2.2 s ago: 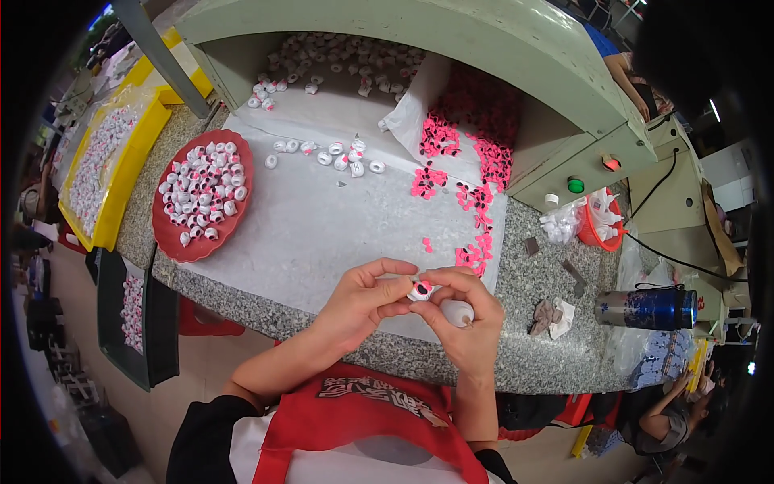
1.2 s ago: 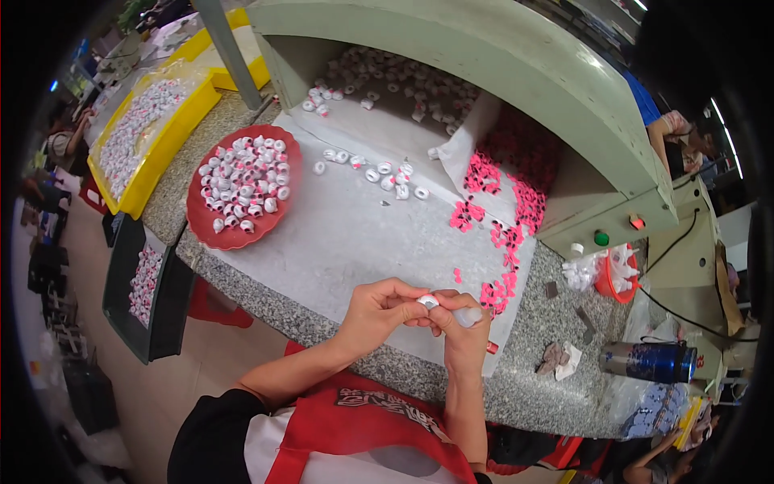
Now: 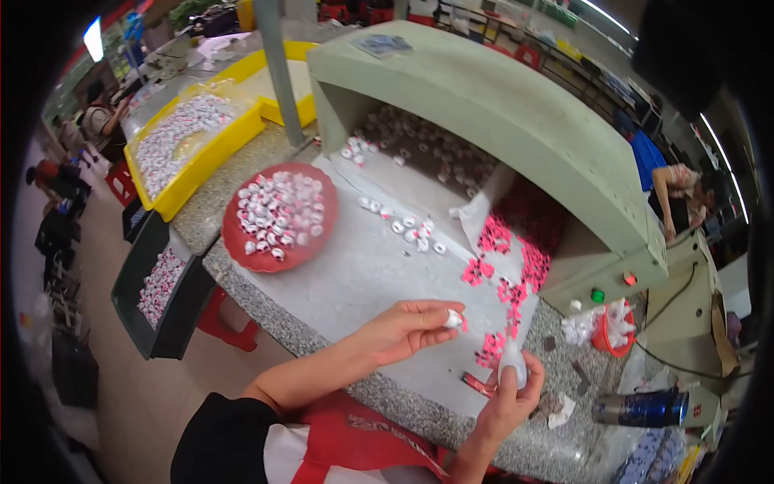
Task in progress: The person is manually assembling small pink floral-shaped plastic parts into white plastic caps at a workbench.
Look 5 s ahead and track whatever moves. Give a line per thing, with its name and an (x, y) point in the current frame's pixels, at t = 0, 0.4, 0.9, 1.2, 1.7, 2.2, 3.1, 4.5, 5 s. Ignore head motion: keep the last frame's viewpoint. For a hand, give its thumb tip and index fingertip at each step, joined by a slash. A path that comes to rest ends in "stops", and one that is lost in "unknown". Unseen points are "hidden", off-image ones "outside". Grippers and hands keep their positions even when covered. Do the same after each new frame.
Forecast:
translucent glue bottle: (513, 365) (493, 414) (487, 411) (488, 412) (492, 413) (494, 416) (490, 333) (485, 378) (491, 377)
white plastic cap: (453, 319) (459, 342) (455, 343) (454, 341) (454, 341) (453, 341) (447, 339) (453, 353) (457, 354)
left hand: (441, 316)/(459, 308) (455, 354)/(465, 326) (452, 356)/(459, 328) (448, 353)/(457, 329) (449, 354)/(456, 326) (448, 356)/(454, 326) (443, 350)/(448, 324) (442, 357)/(458, 343) (446, 355)/(455, 335)
right hand: (506, 370)/(518, 355) (485, 409)/(503, 396) (476, 403)/(491, 392) (477, 399)/(492, 390) (481, 401)/(497, 394) (482, 403)/(496, 395) (475, 332)/(483, 331) (453, 365)/(465, 352) (459, 365)/(470, 351)

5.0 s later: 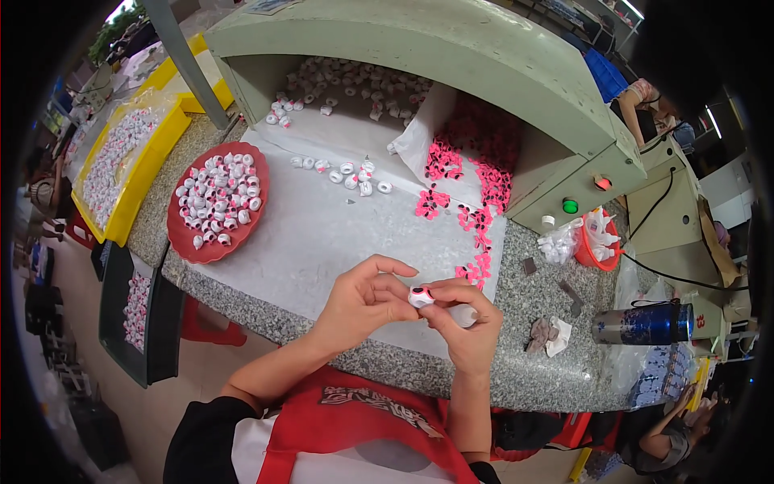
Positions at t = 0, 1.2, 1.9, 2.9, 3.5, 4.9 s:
translucent glue bottle: (463, 316) (433, 294) (488, 300) (460, 359) (469, 359) (499, 278)
white plastic cap: (296, 161) hidden (417, 280) (412, 291) stops
left hand: (407, 301)/(413, 275) (296, 161)/(296, 153) (412, 293)/(421, 260) (406, 304)/(413, 274) stops
right hand: (424, 309)/(432, 290) (404, 283)/(411, 271) (478, 308)/(492, 287) (443, 353)/(456, 338) (452, 352)/(464, 338) (478, 269)/(485, 264)

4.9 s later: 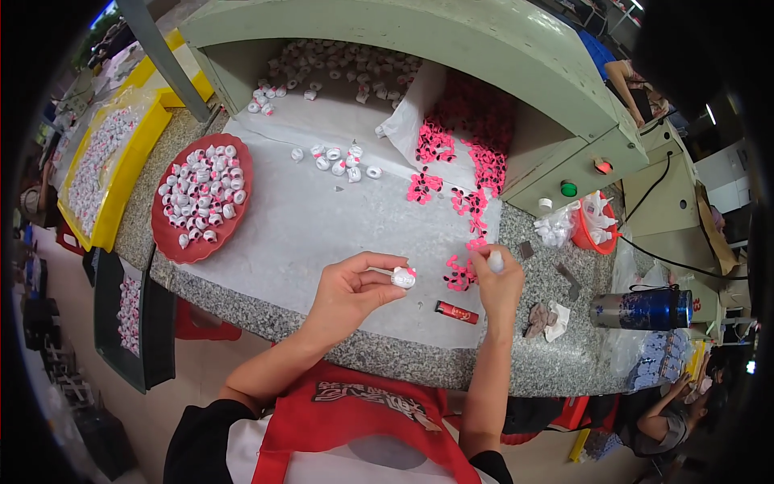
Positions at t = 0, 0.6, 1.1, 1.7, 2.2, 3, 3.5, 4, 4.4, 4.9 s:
translucent glue bottle: (496, 263) (485, 285) (465, 300) (476, 285) hidden hidden hidden (466, 237) (429, 223) (433, 219)
white plastic cap: (404, 277) (400, 272) (413, 280) (381, 244) (342, 248) (386, 237) (373, 229) (364, 206) (312, 198) (326, 216)
pink and black plastic part: hidden (452, 267) (411, 286) (381, 314) hidden hidden hidden hidden hidden hidden
left hand: (398, 293)/(404, 263) (398, 288)/(401, 259) (404, 290)/(412, 265) (376, 264)/(377, 235) (342, 260)/(339, 231) (382, 251)/(385, 222) (373, 241)/(374, 213) (354, 223)/(359, 193) (307, 213)/(306, 184) (322, 230)/(324, 203)
right hand: (474, 254)/(480, 248) (456, 274)/(459, 267) (429, 294)/(436, 287) (449, 279)/(454, 277) (359, 308)/(371, 290) (395, 273)/(416, 259) (394, 288)/(408, 274) (433, 238)/(435, 232) (411, 227)/(418, 222) (402, 221)/(406, 219)

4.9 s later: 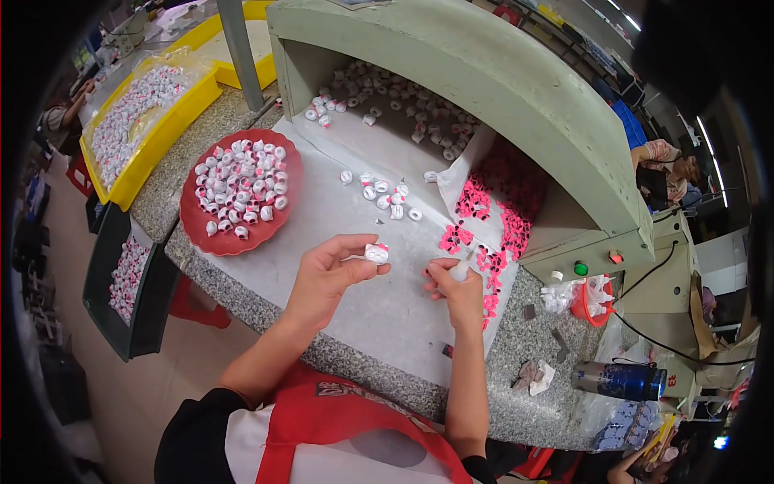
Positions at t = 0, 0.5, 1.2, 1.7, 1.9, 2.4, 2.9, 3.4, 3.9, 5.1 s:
translucent glue bottle: (460, 271) (490, 333) (475, 332) (481, 351) (479, 351) (474, 345) (480, 347) (475, 341) (472, 338) (461, 328)
white plastic cap: (376, 253) (422, 287) (435, 323) (441, 326) (440, 326) (434, 324) (443, 327) (436, 328) (433, 326) hidden
white plastic cap: (346, 177) (346, 177) (346, 177) (346, 177) (346, 177) (346, 177) (346, 177) (346, 177) (346, 177) (390, 228)
pink and black plastic part: hidden (457, 309) (442, 324) (446, 331) (444, 331) (438, 329) (444, 321) (436, 320) (433, 318) hidden
left hand: (371, 266)/(376, 240) (413, 301)/(423, 273) (422, 332)/(444, 309) (430, 332)/(448, 312) (431, 333)/(448, 315) (428, 330)/(441, 312) (430, 333)/(438, 313) (428, 336)/(435, 319) (424, 335)/(430, 316) (376, 221)/(386, 211)
right hand: (432, 267)/(435, 265) (454, 318)/(462, 300) (436, 332)/(455, 330) (444, 338)/(453, 320) (444, 338)/(454, 322) (440, 335)/(447, 324) (440, 339)/(453, 324) (437, 336)/(449, 323) (434, 334)/(445, 321) (444, 328)/(467, 310)

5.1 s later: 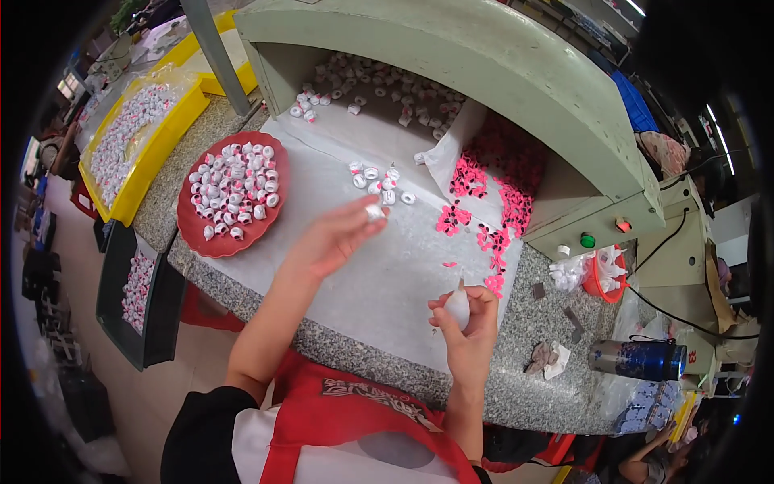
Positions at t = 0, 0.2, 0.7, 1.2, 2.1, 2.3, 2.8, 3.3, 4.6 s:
translucent glue bottle: (457, 310) (481, 322) (476, 369) (471, 366) (480, 366) (480, 370) (482, 370) (484, 354) (475, 318)
white plastic cap: (375, 213) (409, 272) (426, 294) (427, 292) (426, 290) (427, 293) (430, 296) (426, 289) (426, 296)
left hand: (359, 208)/(371, 198) (403, 282)/(414, 255) (417, 306)/(423, 275) (414, 304)/(423, 277) (413, 307)/(415, 273) (414, 310)/(415, 276) (413, 313)/(416, 278) (411, 304)/(414, 272) (413, 308)/(424, 285)
right hand: (440, 311)/(463, 290) (470, 324)/(482, 303) (457, 362)/(480, 349) (453, 358)/(475, 344) (461, 357)/(483, 345) (460, 359)/(482, 348) (461, 360)/(483, 349) (469, 345)/(482, 333) (429, 310)/(438, 306)

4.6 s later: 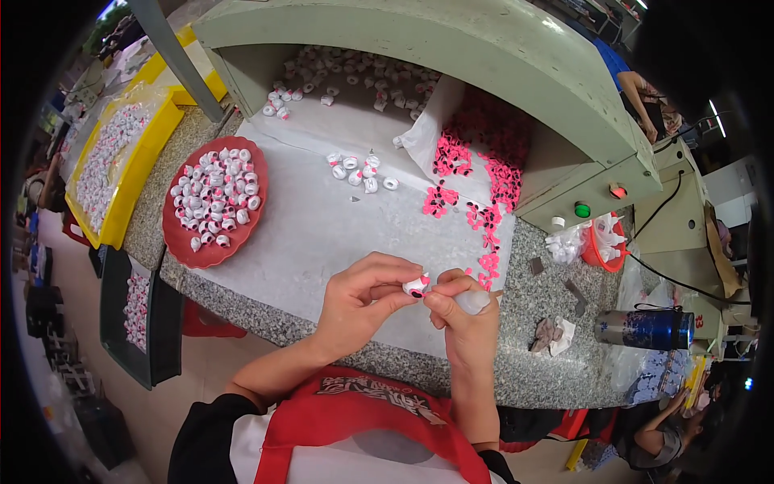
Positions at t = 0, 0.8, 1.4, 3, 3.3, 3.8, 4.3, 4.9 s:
translucent glue bottle: (473, 302) (461, 313) (463, 313) (468, 312) (466, 309) (445, 287) (458, 298) (475, 349)
white plastic cap: (416, 286) (418, 286) (418, 293) (423, 302) (419, 303) (283, 212) hidden hidden
white plastic cap: (334, 159) (334, 159) (334, 159) (334, 159) (334, 159) (334, 159) (327, 162) (414, 272)
left hand: (407, 298)/(416, 273) (408, 299)/(418, 273) (410, 298)/(421, 279) (417, 314)/(422, 290) (414, 313)/(418, 290) (286, 225)/(281, 208) (332, 171)/(335, 153) (412, 287)/(409, 257)
right hand: (424, 299)/(433, 293) (422, 302)/(436, 290) (422, 306)/(430, 288) (426, 310)/(433, 293) (425, 310)/(431, 293) (406, 275)/(415, 274) (434, 296)/(457, 276) (465, 345)/(479, 326)

